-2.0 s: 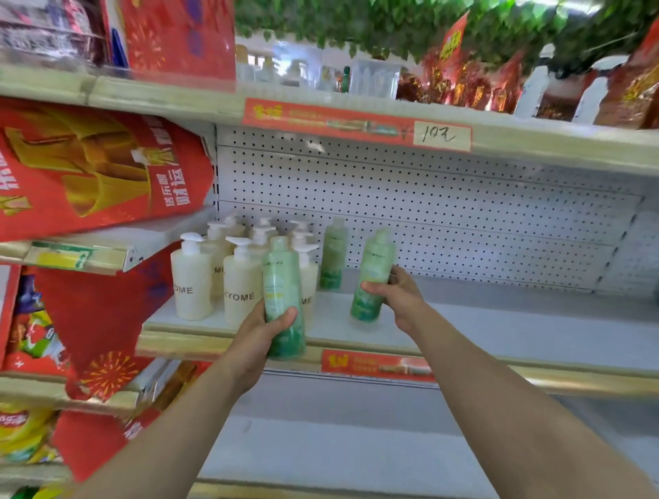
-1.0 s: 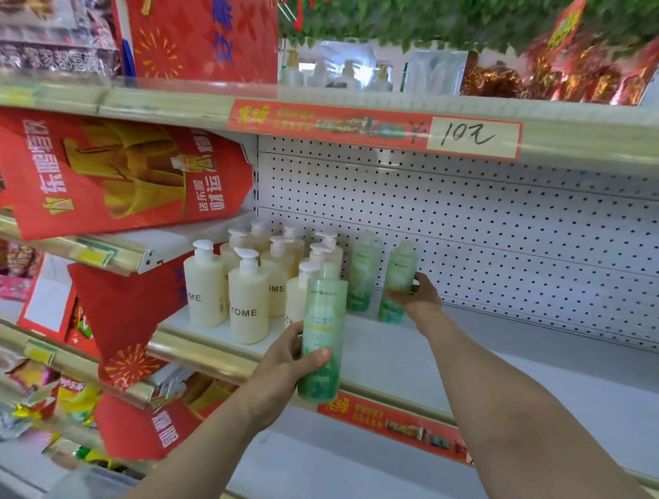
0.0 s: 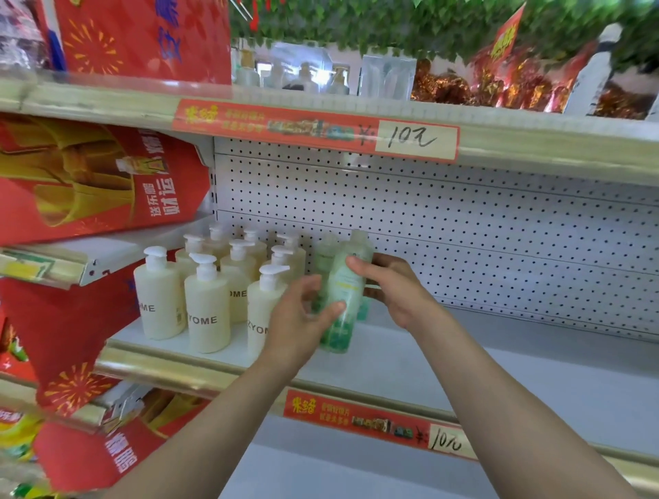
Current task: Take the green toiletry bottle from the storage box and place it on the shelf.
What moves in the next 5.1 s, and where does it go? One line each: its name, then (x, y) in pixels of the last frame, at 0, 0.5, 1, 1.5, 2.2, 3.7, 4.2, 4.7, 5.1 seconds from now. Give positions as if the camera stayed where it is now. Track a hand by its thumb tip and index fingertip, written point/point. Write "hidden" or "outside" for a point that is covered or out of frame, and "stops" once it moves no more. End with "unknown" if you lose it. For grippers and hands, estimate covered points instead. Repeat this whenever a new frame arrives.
green toiletry bottle: (345, 292) (326, 290) (318, 285) stops
left hand: (343, 302)/(325, 280) (288, 303)/(277, 265) (289, 303)/(276, 268) (249, 274)/(233, 231) outside outside outside outside outside
right hand: (348, 263)/(348, 262) (318, 277)/(334, 265) (309, 276)/(325, 264) (295, 242)/(326, 224) (46, 338)/(114, 305) outside outside outside outside

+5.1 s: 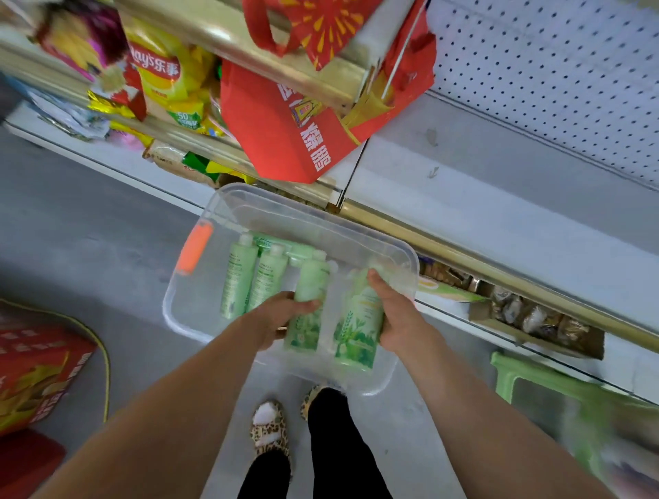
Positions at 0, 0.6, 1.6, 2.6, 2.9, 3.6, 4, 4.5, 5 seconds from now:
green toiletry bottle: (361, 319) outside hidden outside outside stops
left hand: (320, 304)/(313, 305) outside/(607, 262) unknown
right hand: (360, 272)/(359, 284) outside unknown

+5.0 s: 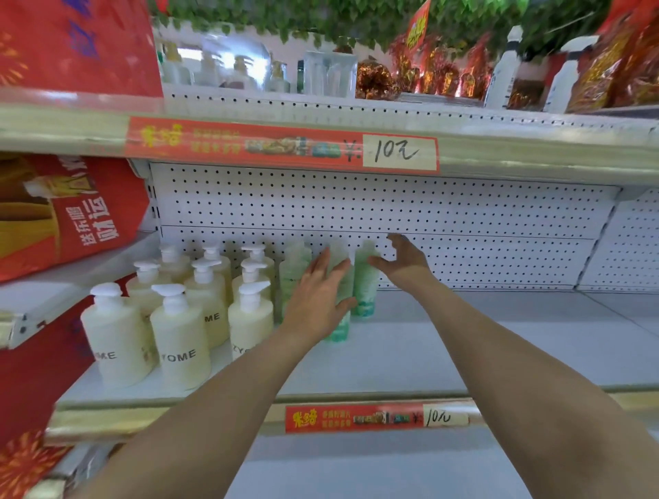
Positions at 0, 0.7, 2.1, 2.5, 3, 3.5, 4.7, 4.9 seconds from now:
green toiletry bottle: hidden outside outside outside outside outside (379, 301) (377, 299)
green toiletry bottle: hidden outside outside outside outside outside (319, 366) (326, 358)
left hand: (354, 297)/(346, 256) (49, 379)/(49, 321) outside outside outside outside (327, 364)/(317, 343) (333, 357)/(328, 338)
right hand: (368, 258)/(390, 236) (126, 374)/(179, 308) outside outside outside outside (372, 312)/(384, 289) (371, 308)/(381, 287)

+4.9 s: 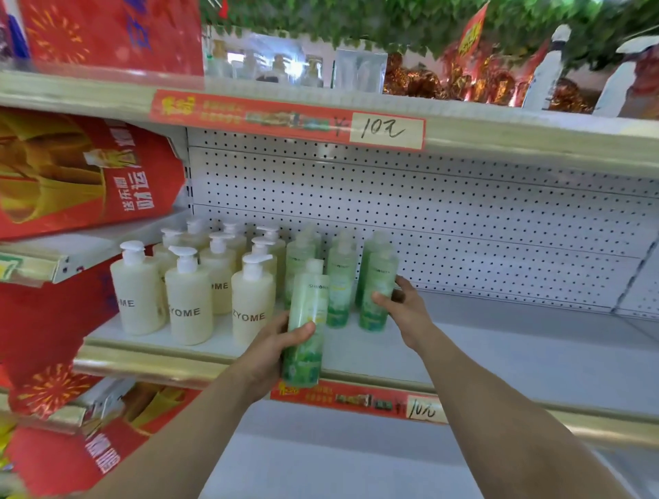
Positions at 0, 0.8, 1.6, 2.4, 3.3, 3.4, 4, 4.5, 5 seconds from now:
green toiletry bottle: (306, 324) (319, 296) (300, 306) stops
left hand: (317, 329)/(320, 315) (301, 286)/(294, 269) (264, 296)/(264, 277) (132, 292)/(132, 248) outside outside outside outside outside
right hand: (371, 296)/(385, 279) (311, 270)/(322, 262) (284, 294)/(308, 270) (188, 273)/(222, 217) outside/(55, 437) outside/(64, 470) outside outside outside

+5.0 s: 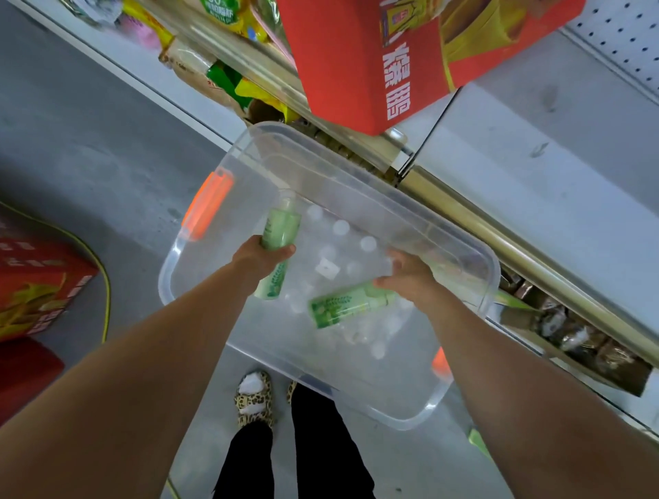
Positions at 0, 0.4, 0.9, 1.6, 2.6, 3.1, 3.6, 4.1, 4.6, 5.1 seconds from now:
green toiletry bottle: (352, 302) (341, 298) (331, 276) (447, 454) hidden hidden hidden hidden hidden hidden
green toiletry bottle: (276, 249) (286, 256) (286, 258) (340, 349) hidden hidden hidden hidden hidden hidden
left hand: (295, 246)/(271, 245) (305, 254)/(281, 252) (304, 252)/(279, 251) (355, 330)/(347, 305) unknown
right hand: (373, 285)/(382, 256) (358, 278)/(402, 275) (337, 267)/(337, 268) (442, 371)/(399, 323) unknown

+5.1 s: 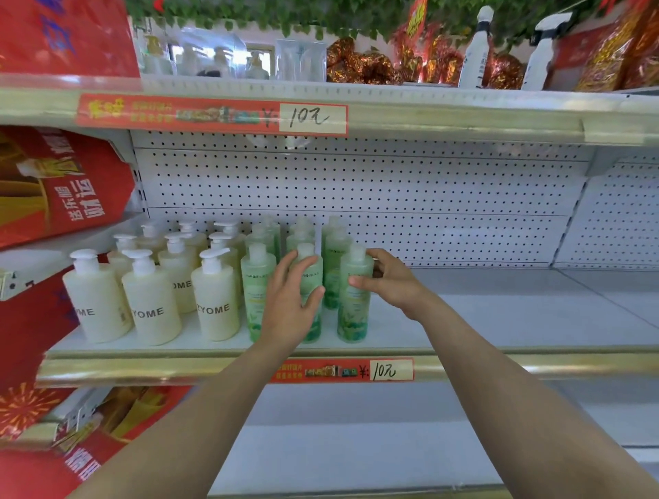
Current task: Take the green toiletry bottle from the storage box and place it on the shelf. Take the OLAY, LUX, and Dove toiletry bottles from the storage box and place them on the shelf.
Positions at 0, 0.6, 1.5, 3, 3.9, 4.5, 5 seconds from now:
OLAY pump bottle with green leaf design: hidden outside outside outside outside (474, 491) (373, 440)
OLAY pump bottle with pink flower design: hidden outside outside outside outside (569, 362) (438, 290)
left hand: (320, 286)/(316, 258) (346, 272)/(324, 228) (539, 474)/(479, 413) outside (603, 461)/(562, 486) (491, 358)/(424, 378) (389, 322)/(359, 342)
right hand: (348, 282)/(358, 257) (393, 263)/(411, 227) (629, 483)/(625, 430) outside (644, 434)/(650, 457) (569, 250)/(550, 242) (439, 216)/(436, 213)

